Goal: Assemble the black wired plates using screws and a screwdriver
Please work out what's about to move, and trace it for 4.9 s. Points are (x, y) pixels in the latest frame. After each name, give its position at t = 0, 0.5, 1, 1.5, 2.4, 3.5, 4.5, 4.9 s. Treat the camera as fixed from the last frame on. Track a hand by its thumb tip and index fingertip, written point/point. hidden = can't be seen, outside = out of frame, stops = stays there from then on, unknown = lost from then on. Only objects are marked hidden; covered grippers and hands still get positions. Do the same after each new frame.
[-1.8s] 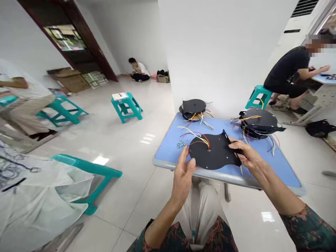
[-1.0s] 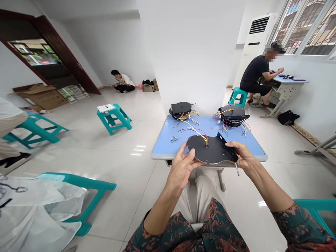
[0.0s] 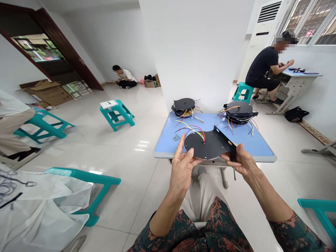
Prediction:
black wired plate: (208, 145) (205, 146) (207, 149) (208, 153) (208, 156) (205, 164) (200, 162) (200, 164)
black-handled screwdriver: (234, 169) (227, 167) (229, 170) (230, 172) (225, 176) (227, 174) (227, 170) (227, 171)
left hand: (196, 148)/(184, 134) (194, 153)/(180, 141) (197, 159)/(189, 145) (198, 163)/(194, 149) (192, 169)/(183, 151) (188, 165)/(190, 158) (185, 164)/(185, 160) (182, 166)/(182, 161)
right hand: (236, 146)/(225, 145) (220, 150)/(225, 150) (222, 155)/(223, 150) (221, 158)/(222, 153) (219, 156)/(227, 162) (217, 159)/(224, 162) (212, 166)/(225, 170) (212, 166)/(224, 170)

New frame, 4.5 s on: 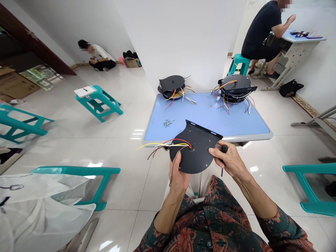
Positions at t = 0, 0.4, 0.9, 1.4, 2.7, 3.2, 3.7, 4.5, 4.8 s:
black wired plate: (194, 148) (195, 149) (197, 151) (195, 152) (191, 153) (147, 160) (131, 164) (165, 141) (176, 139)
black-handled screwdriver: (224, 154) (224, 155) (225, 153) (224, 156) (220, 158) (197, 125) (178, 118) (197, 150) (203, 153)
small silver screw: hidden hidden hidden hidden hidden hidden hidden (183, 148) (190, 150)
left hand: (178, 152)/(179, 147) (176, 153)/(175, 148) (190, 168)/(184, 149) (190, 171)/(173, 150) (192, 165)/(183, 153) (148, 170)/(143, 162) (131, 174)/(127, 168) (166, 152)/(162, 145) (177, 152)/(171, 146)
right hand: (208, 151)/(221, 154) (207, 152)/(221, 154) (211, 150)/(219, 151) (209, 155)/(220, 156) (204, 156)/(205, 149) (186, 125)/(188, 129) (176, 119)/(176, 119) (188, 149)/(185, 151) (195, 150)/(189, 151)

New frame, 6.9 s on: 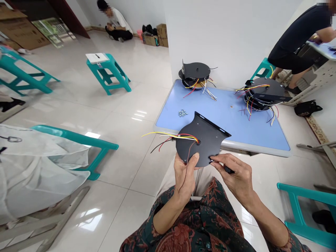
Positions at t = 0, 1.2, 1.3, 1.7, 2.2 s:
black-handled screwdriver: (225, 167) (245, 156) (244, 156) (243, 155) (238, 155)
small silver screw: (210, 160) (217, 163) stops
right hand: (214, 163)/(210, 159) (269, 137)/(256, 150) (267, 137)/(256, 150) (266, 138)/(254, 151) (255, 145)/(242, 152)

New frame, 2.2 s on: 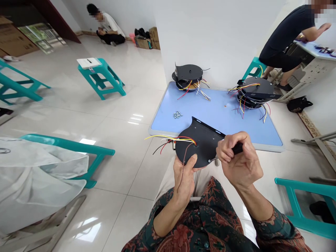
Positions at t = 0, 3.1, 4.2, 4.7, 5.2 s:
black wired plate: (198, 143) (215, 116) stops
black-handled screwdriver: (230, 152) (237, 120) (230, 117) (231, 116) (231, 114)
left hand: (197, 153)/(189, 143) (218, 121)/(211, 118) (218, 125)/(222, 125) (229, 127)/(219, 124) (228, 126)/(223, 126)
right hand: (244, 141)/(234, 149) (230, 116)/(232, 121) (225, 113)/(227, 116) (227, 111)/(230, 113) (230, 111)/(230, 109)

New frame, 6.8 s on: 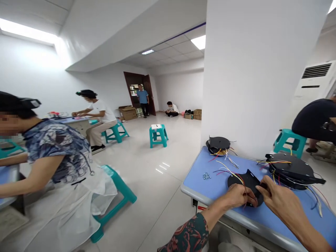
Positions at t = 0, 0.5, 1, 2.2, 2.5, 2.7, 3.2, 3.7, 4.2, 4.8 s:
black-handled screwdriver: (262, 189) (256, 184) (260, 188) (292, 195) (289, 207) (286, 209) (282, 211) (284, 212) (285, 179) (275, 174)
small silver screw: hidden hidden hidden hidden hidden hidden hidden (221, 172) (260, 184) (255, 179)
right hand: (258, 188)/(261, 190) (255, 187)/(253, 185) (255, 183)/(257, 185) (303, 183)/(303, 194) (291, 193)/(291, 200) (287, 194)/(287, 202) (283, 195)/(285, 204) (285, 195)/(286, 204) (290, 167)/(289, 173) (288, 168)/(285, 171)

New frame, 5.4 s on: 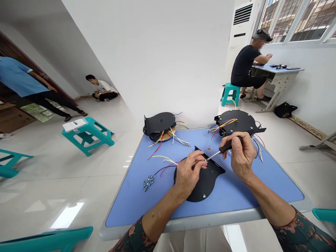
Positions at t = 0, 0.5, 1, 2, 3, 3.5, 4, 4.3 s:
black-handled screwdriver: (223, 149) (219, 147) (220, 148) (216, 152) (211, 158) (214, 156) stops
small silver screw: (206, 160) (204, 160) (212, 167) (213, 171) hidden hidden hidden hidden
left hand: (203, 160)/(203, 154) (203, 159)/(202, 155) (207, 165)/(213, 166) (208, 168)/(213, 168) (212, 166)/(213, 170) (214, 168)/(215, 173) stops
right hand: (234, 138)/(231, 140) (226, 141)/(224, 138) (217, 140)/(218, 140) (208, 150)/(212, 148) (212, 153)/(205, 150) (212, 155)/(209, 153) (215, 156)/(211, 154) (209, 158)/(216, 154)

